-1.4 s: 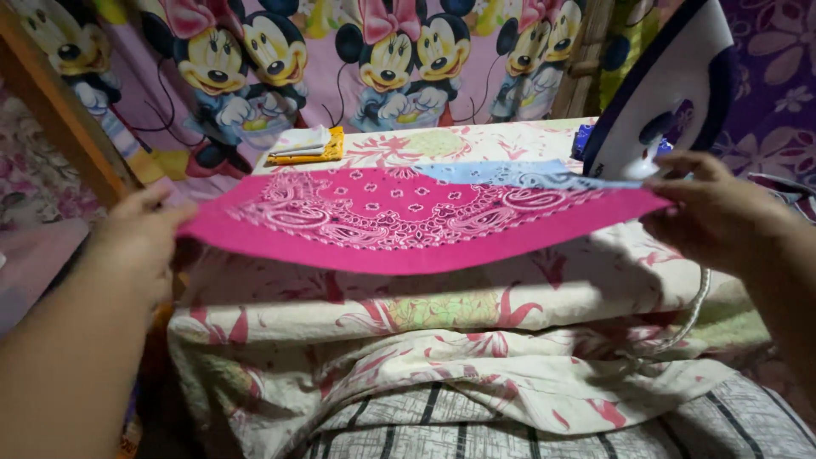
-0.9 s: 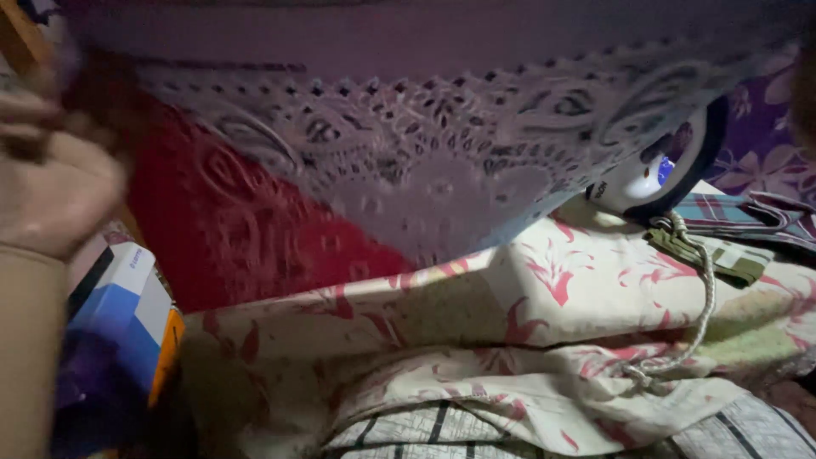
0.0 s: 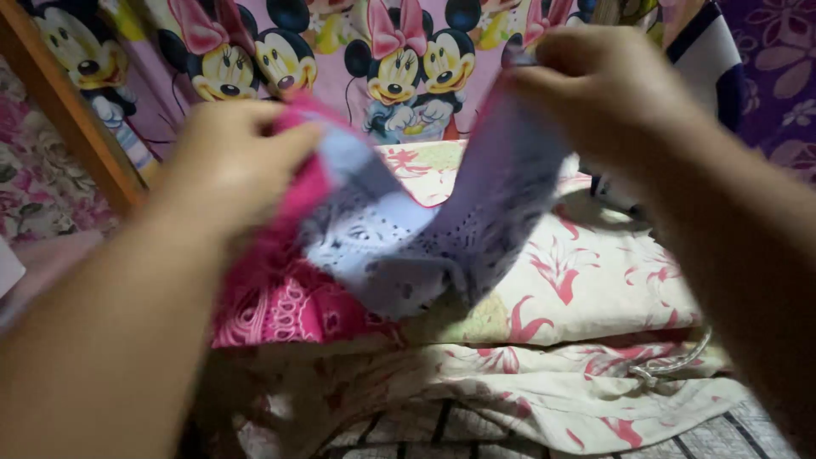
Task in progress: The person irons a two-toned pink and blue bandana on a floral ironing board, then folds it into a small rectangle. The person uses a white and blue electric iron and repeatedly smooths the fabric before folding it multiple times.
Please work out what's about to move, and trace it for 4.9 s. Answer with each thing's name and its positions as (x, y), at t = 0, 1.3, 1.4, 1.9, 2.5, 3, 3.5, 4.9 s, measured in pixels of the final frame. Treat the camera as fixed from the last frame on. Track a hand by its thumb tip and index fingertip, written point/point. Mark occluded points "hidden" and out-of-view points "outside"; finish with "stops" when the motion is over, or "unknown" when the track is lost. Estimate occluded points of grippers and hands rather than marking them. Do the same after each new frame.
pink and blue bandana: (389, 249) (418, 310) (423, 311) (526, 271) (434, 222) (440, 222) (447, 233) (475, 174)
left hand: (317, 136)/(308, 135) (444, 187)/(458, 176) (424, 194)/(449, 176) (351, 198)/(357, 175) (354, 99)/(350, 85) (368, 89)/(366, 79) (444, 126)/(403, 99) (344, 148)/(290, 125)
right hand: (512, 79)/(522, 88) (512, 196)/(492, 190) (511, 197)/(487, 190) (590, 81)/(565, 96) (582, 156)/(575, 167) (580, 176)/(577, 181) (445, 122)/(439, 107) (596, 2)/(599, 8)

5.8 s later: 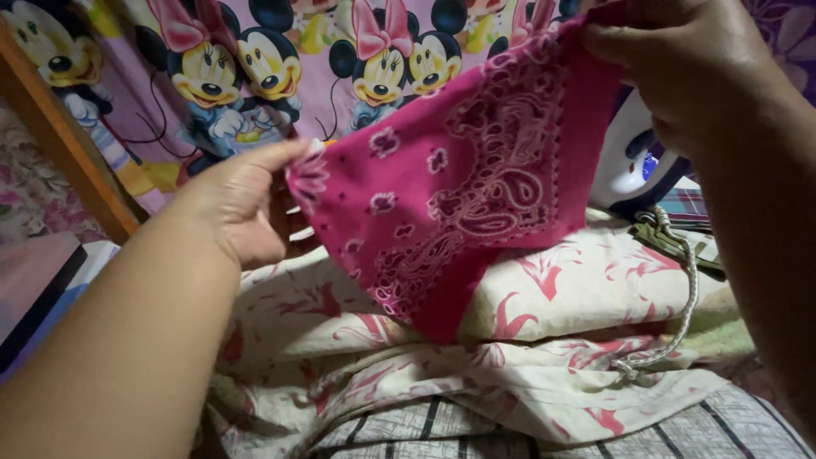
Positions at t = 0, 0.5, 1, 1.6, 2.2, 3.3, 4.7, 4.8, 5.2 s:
pink and blue bandana: (453, 185) (448, 171) (433, 196) (437, 257) (439, 266) (435, 255) (444, 271) stops
left hand: (319, 141)/(329, 152) (322, 73)/(331, 82) (318, 254)/(323, 250) (348, 304)/(335, 322) (358, 224)/(341, 228) (353, 177)/(354, 176) (360, 210)/(336, 208) (356, 210)/(341, 208) (353, 210)/(341, 201)
right hand: (589, 36)/(588, 23) (574, 74)/(559, 58) (587, 203)/(568, 213) (575, 289)/(573, 291) (524, 246)/(530, 245) (505, 178)/(500, 183) (507, 205)/(519, 218) stops

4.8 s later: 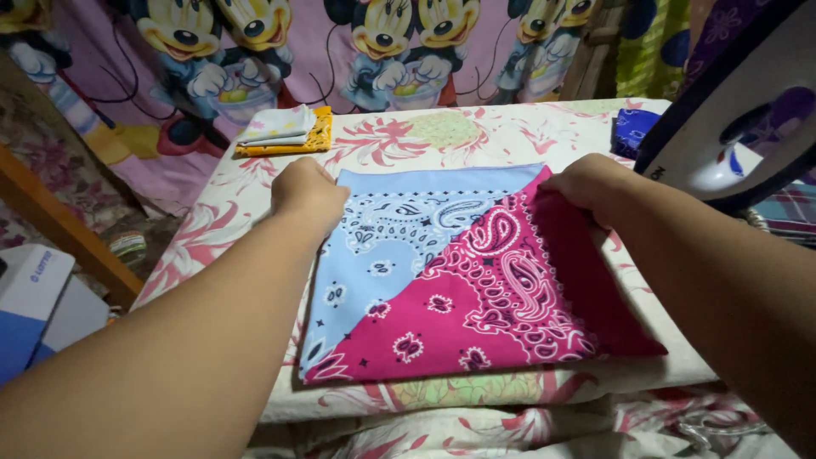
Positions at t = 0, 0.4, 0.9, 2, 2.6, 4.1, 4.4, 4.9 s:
pink and blue bandana: (459, 270) (458, 268) (484, 306) (469, 291) (451, 237) (495, 276) (484, 294) (473, 303)
left hand: (347, 196)/(328, 193) (344, 197)/(327, 185) (341, 283)/(294, 256) (341, 225)/(305, 234) (349, 164)/(340, 162) (447, 280)/(419, 230) (380, 288)/(349, 237) (335, 281)/(312, 236)
right hand: (535, 185)/(547, 201) (534, 182)/(544, 205) (624, 268)/(612, 263) (557, 211)/(559, 219) (535, 169)/(547, 184) (517, 254)/(504, 228) (528, 253)/(520, 221) (407, 283)/(411, 243)

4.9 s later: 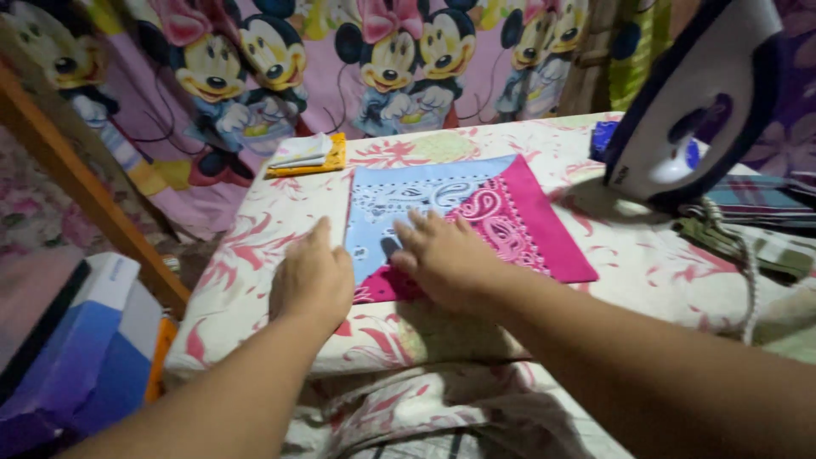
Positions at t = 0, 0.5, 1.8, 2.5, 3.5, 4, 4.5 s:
white and blue electric iron: (695, 112) (695, 112) (553, 241) (453, 255) (408, 238) (479, 242) (411, 212)
left hand: (351, 256)/(332, 224) (328, 253)/(318, 264) (342, 288)/(321, 301) (245, 277)/(243, 262) (252, 276)/(244, 262) (249, 275)/(242, 265) (258, 277)/(246, 267)
right hand: (407, 256)/(411, 227) (498, 246)/(500, 214) (540, 225)/(512, 195) (452, 245)/(431, 220) (394, 225)/(385, 203) (444, 201)/(452, 204) (373, 182)/(396, 189)

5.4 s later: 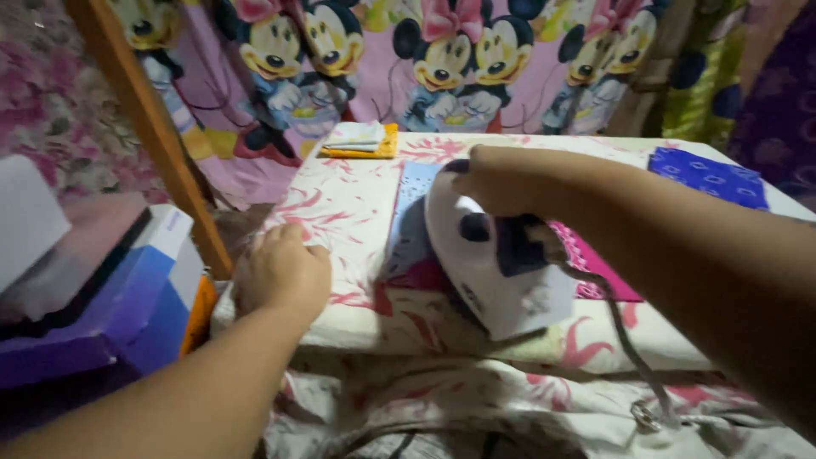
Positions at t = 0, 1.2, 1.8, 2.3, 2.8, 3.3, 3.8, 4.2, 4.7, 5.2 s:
white and blue electric iron: (495, 249) (568, 253) (546, 201) (563, 220) (614, 244) (594, 194) (675, 281) (610, 227) (591, 206) (667, 273)
left hand: (314, 247)/(303, 236) (318, 245)/(305, 230) (371, 245)/(361, 209) (370, 250)/(359, 213) (373, 249)/(359, 213) (369, 249)/(358, 212) (372, 251)/(360, 213) stops
right hand: (465, 191)/(480, 194) (542, 194)/(565, 201) (512, 160)/(535, 172) (543, 175)/(568, 183) (588, 184)/(611, 187) (576, 143)/(591, 159) (638, 215)/(664, 215) (580, 179)/(598, 187) (571, 154)/(586, 165) (634, 206)/(657, 205)

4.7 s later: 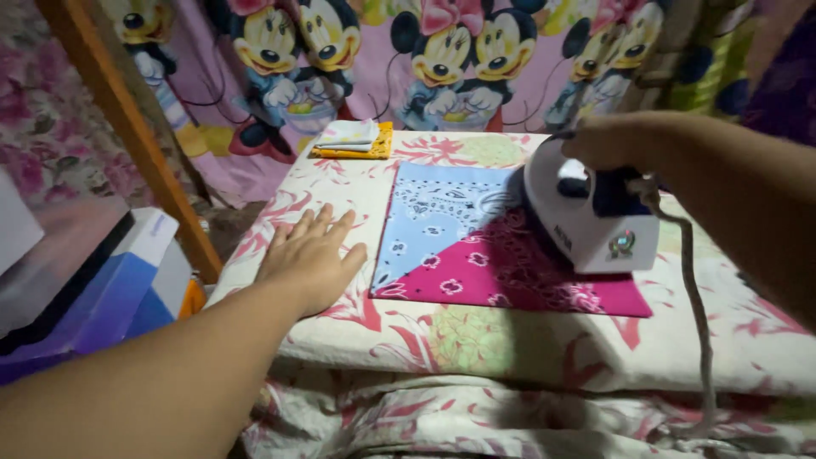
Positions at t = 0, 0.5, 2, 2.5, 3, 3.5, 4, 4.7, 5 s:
white and blue electric iron: (589, 204) (666, 276) (407, 274) (449, 290) (621, 288) (637, 254) (619, 198) (709, 201) (733, 133)
left hand: (362, 249)/(349, 210) (361, 254)/(345, 214) (249, 262)/(243, 235) (246, 260)/(246, 240) (251, 262)/(253, 242) (254, 265)/(261, 253) (259, 259)/(268, 254) stops
right hand: (569, 150)/(584, 161) (632, 205)/(658, 204) (376, 240)/(364, 197) (417, 245)/(418, 211) (590, 236)/(593, 212) (604, 212)/(613, 195) (592, 170)/(610, 172) (701, 170)/(719, 184) (737, 176)/(751, 140)

